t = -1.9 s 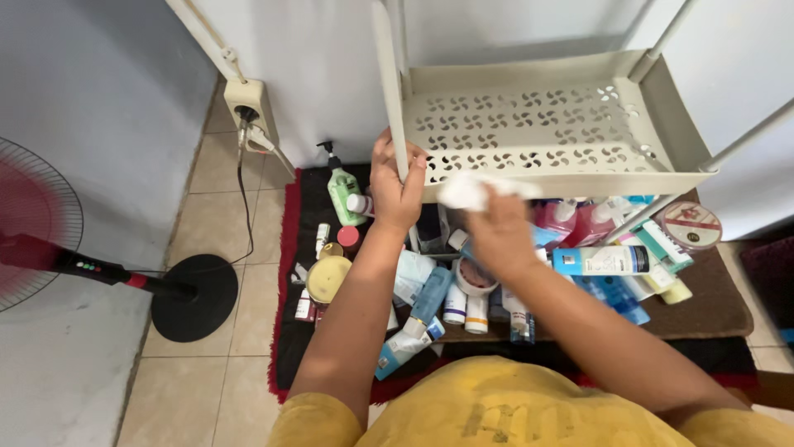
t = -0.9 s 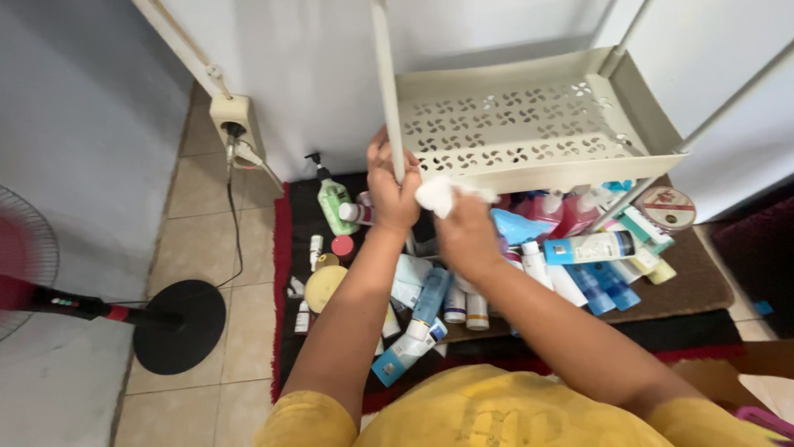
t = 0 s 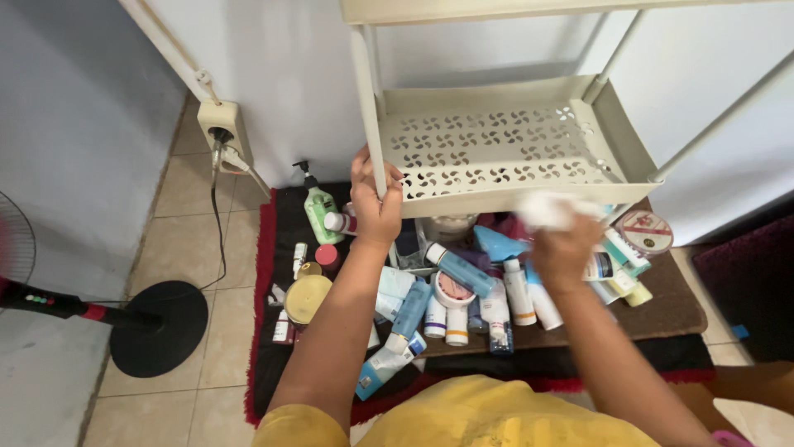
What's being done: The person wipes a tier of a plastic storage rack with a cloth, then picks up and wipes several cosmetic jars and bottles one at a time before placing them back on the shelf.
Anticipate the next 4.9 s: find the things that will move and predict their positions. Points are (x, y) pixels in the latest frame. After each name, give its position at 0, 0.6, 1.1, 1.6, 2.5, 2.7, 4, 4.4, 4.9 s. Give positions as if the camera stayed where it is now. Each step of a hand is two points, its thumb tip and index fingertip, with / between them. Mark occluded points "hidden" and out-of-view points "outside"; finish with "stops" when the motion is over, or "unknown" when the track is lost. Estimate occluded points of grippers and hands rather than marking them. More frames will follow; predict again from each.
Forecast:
white wiping cloth: (550, 210) (433, 217) (420, 194) (386, 100) (384, 122) (398, 168) hidden (545, 196) (455, 130)
left hand: (395, 186)/(393, 179) (391, 182)/(396, 174) (393, 183)/(397, 166) (394, 183)/(398, 169) (389, 183)/(391, 179) (390, 183)/(395, 174) (393, 178)/(388, 156) stops
right hand: (538, 233)/(542, 240) (443, 230)/(440, 223) (426, 215)/(424, 210) (392, 128)/(385, 125) (427, 133)/(387, 128) (436, 173)/(394, 174) (412, 210)/(410, 209) (537, 202)/(573, 200) (448, 121)/(444, 121)

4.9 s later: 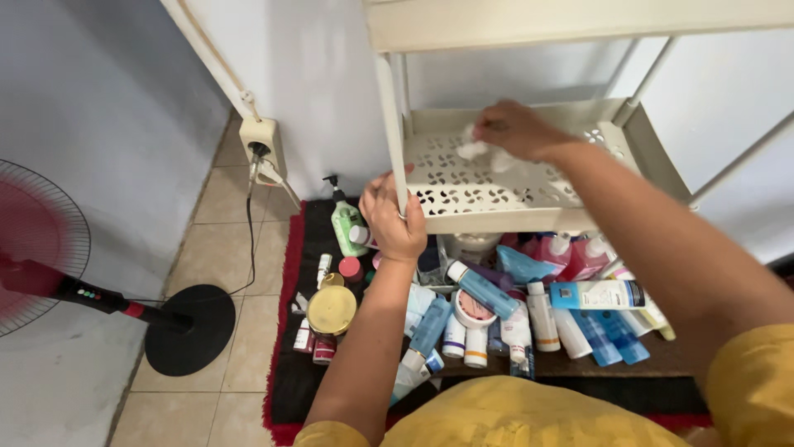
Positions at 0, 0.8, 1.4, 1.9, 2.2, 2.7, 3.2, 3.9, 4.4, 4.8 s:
white wiping cloth: (480, 148) (625, 119) (557, 144) (496, 168) (457, 182) (518, 134) (540, 143) (538, 188) (500, 142) (477, 137)
left hand: (418, 195)/(408, 167) (416, 200)/(408, 201) (414, 201)/(411, 197) (417, 199)/(414, 180) (415, 197)/(398, 166) (415, 199)/(406, 173) (414, 201)/(405, 175) (415, 200)/(403, 173) (416, 202)/(410, 179) (417, 198)/(413, 190)
right hand: (474, 139)/(471, 138) (582, 153)/(583, 137) (615, 200)/(638, 204) (441, 203)/(460, 205) (443, 158)/(434, 162) (526, 167)/(497, 151) (522, 183)/(522, 161) (549, 194)/(533, 181) (490, 192)/(483, 151) (619, 201)/(628, 198)

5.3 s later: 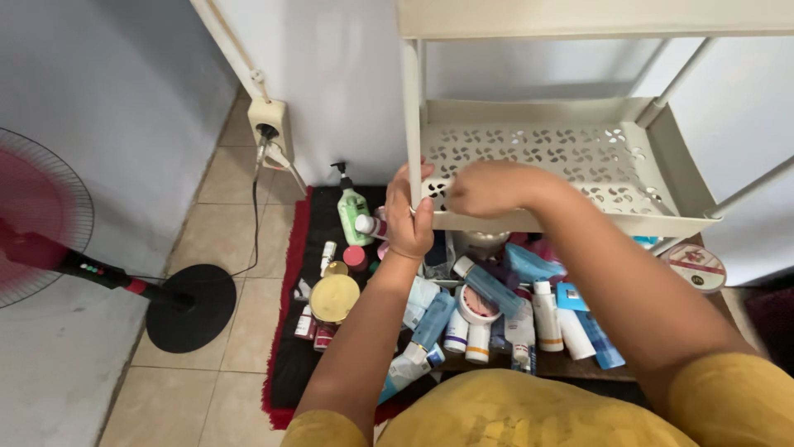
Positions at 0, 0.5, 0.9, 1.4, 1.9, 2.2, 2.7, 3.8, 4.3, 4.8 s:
white wiping cloth: (459, 128) (427, 120) (445, 176) (490, 206) (458, 115) (437, 112) (442, 132) (439, 133) (441, 158) (437, 139)
left hand: (428, 198)/(425, 171) (425, 197)/(408, 158) (425, 198)/(398, 158) (429, 202)/(427, 178) (429, 197)/(423, 167) stops
right hand: (457, 207)/(469, 210) (428, 124)/(415, 102) (455, 209)/(416, 202) (502, 227)/(482, 215) (456, 168)/(434, 152) (445, 148)/(436, 129) (449, 143)/(425, 117) (464, 143)/(429, 121) (464, 180)/(429, 139) (466, 150)/(423, 128)

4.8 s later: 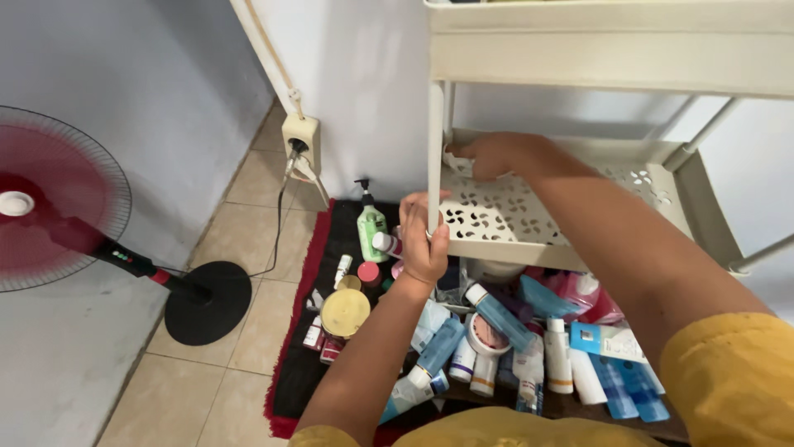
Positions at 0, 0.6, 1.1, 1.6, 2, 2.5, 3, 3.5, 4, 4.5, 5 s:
white wiping cloth: (459, 163) (463, 203) (452, 221) (535, 214) (456, 154) (658, 161) (615, 177) (571, 193) (524, 211) (528, 172) (504, 154)
left hand: (447, 225)/(445, 193) (448, 223)/(425, 187) (444, 229)/(427, 190) (444, 229)/(442, 215) (445, 228)/(442, 215) (447, 228)/(442, 207) (451, 228)/(441, 227) (450, 227)/(446, 222) (449, 225)/(446, 213) stops
right hand: (488, 176)/(446, 151) (486, 214)/(468, 200) (471, 238)/(456, 242) (533, 194)/(548, 202) (473, 176)/(462, 160) (642, 204)/(652, 191) (661, 185)/(671, 179) (652, 250)/(656, 242) (542, 199)/(535, 192) (554, 205)/(533, 192) (516, 175)/(506, 160)

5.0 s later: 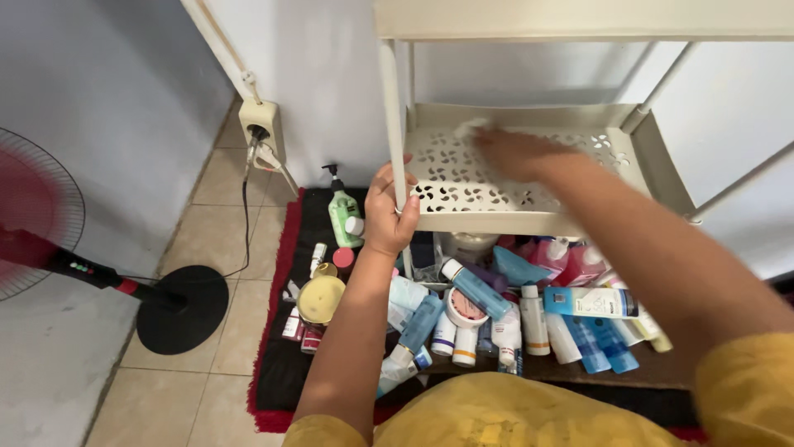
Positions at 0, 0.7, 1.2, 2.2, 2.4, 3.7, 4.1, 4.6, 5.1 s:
white wiping cloth: (470, 129) (473, 132) (626, 145) (490, 169) (472, 165) hidden (635, 109) (634, 123) (569, 149)
left hand: (415, 198)/(414, 183) (418, 197)/(416, 182) (417, 200)/(417, 184) (413, 200)/(411, 186) (415, 199)/(412, 182) (419, 199)/(391, 166) (417, 201)/(392, 168) (419, 200)/(394, 170) (422, 201)/(399, 171)
right hand: (482, 149)/(473, 136) (469, 165)/(454, 132) (611, 188)/(608, 164) (503, 188)/(491, 154) (499, 187)/(479, 173) (483, 248)/(480, 212) (591, 144)/(611, 136) (595, 165)/(603, 152) (585, 143)/(578, 133)

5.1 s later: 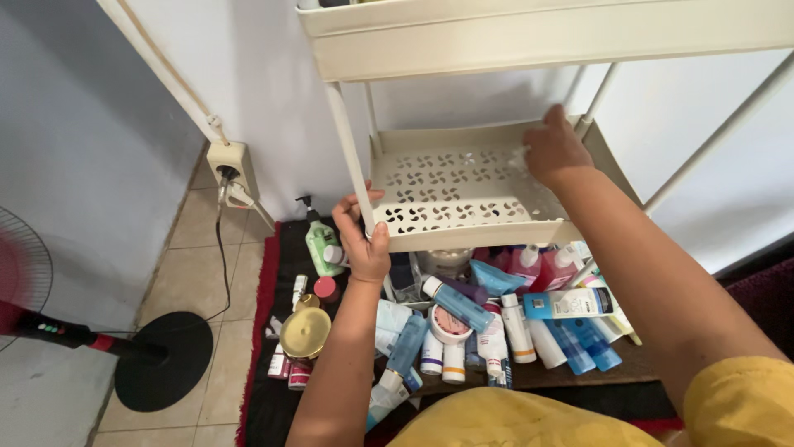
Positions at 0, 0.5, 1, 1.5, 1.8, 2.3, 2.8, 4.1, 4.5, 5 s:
white wiping cloth: (521, 159) (569, 130) (520, 150) (508, 150) (463, 190) (559, 200) (421, 157) (400, 152) (384, 148) (392, 215)
left hand: (384, 221)/(360, 195) (382, 222)/(357, 195) (380, 223)/(358, 196) (377, 222)/(357, 197) (379, 223)/(361, 199) (381, 224)/(379, 215) (383, 220)/(376, 199) (387, 218)/(383, 203) (387, 215)/(382, 201) (386, 216)/(359, 184)
right hand: (534, 152)/(527, 143) (540, 168)/(557, 147) (517, 157)/(558, 131) (509, 161)/(515, 138) (462, 178)/(455, 172) (567, 198)/(579, 189) (420, 162)/(430, 166) (410, 156)/(396, 141) (405, 171)/(384, 159) (420, 227)/(392, 227)

